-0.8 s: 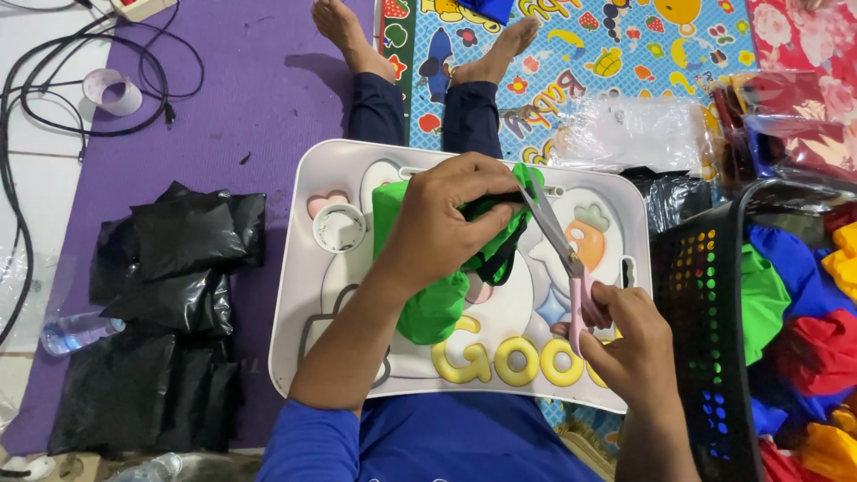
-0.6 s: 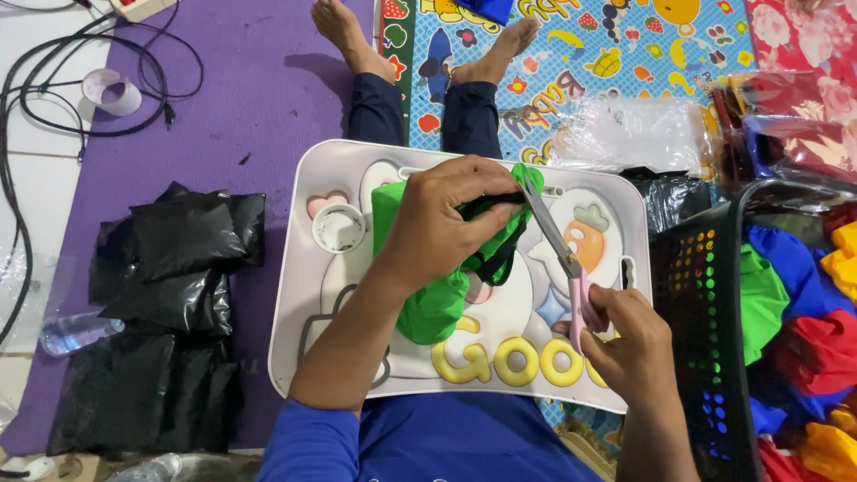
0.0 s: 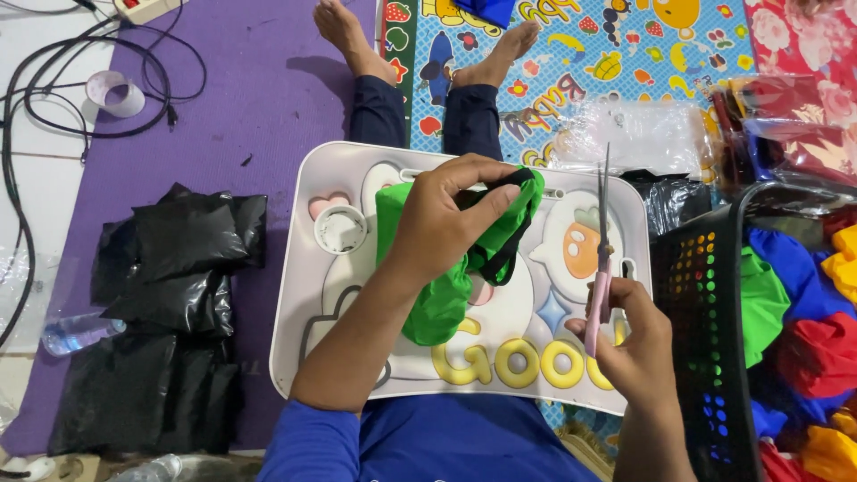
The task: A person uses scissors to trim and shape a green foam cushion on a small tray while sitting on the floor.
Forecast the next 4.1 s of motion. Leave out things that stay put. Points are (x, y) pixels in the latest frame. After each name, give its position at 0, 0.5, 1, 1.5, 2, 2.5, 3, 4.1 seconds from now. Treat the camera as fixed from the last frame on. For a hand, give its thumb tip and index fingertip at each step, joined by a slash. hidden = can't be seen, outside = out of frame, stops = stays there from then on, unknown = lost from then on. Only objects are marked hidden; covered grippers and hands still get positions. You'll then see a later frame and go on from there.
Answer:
pink-handled scissors: (603, 257) (584, 257) (590, 253) (612, 254) (588, 253) (587, 251) (621, 244) (574, 252)
green fabric cover with black trim: (453, 261) (461, 260) (460, 260) (466, 256) (466, 247) (467, 247) (465, 250) (459, 246)
left hand: (512, 197)/(519, 180) (521, 200)/(526, 178) (523, 203)/(529, 179) (515, 183)/(519, 161) (528, 195)/(527, 171) (532, 198)/(532, 175) (507, 179)/(514, 170) (519, 198)/(511, 188)
right hand: (564, 324)/(592, 292) (583, 314)/(608, 288) (599, 302)/(613, 290) (570, 319)/(609, 294) (586, 322)/(606, 289) (587, 308)/(605, 288) (600, 315)/(619, 286) (577, 311)/(593, 285)

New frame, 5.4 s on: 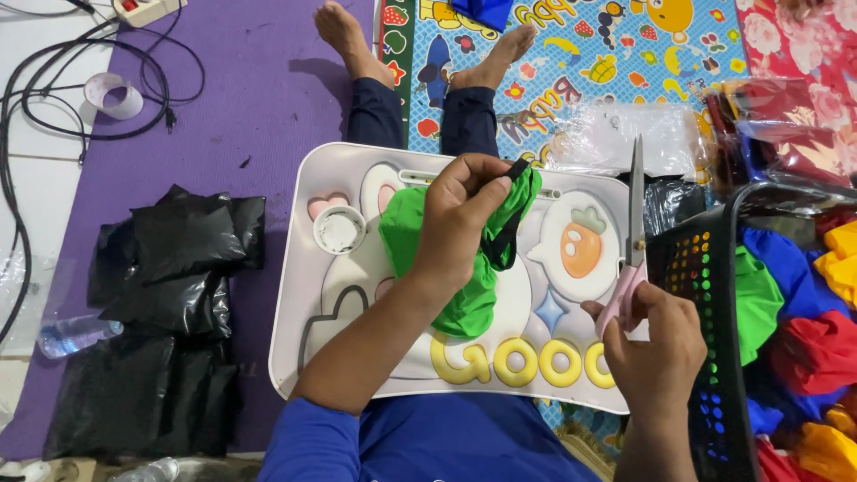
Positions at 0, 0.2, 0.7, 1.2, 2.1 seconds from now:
pink-handled scissors: (636, 249) (626, 255) (622, 250) (608, 254) (585, 256)
left hand: (504, 188)/(506, 172) (501, 182)/(503, 158) (490, 180)/(497, 155) (484, 175)/(494, 153) (483, 179)/(481, 158)
right hand: (610, 314)/(635, 292) (589, 317)/(621, 297) (599, 319)/(623, 291) (592, 320)/(614, 290) (571, 318)/(596, 291)

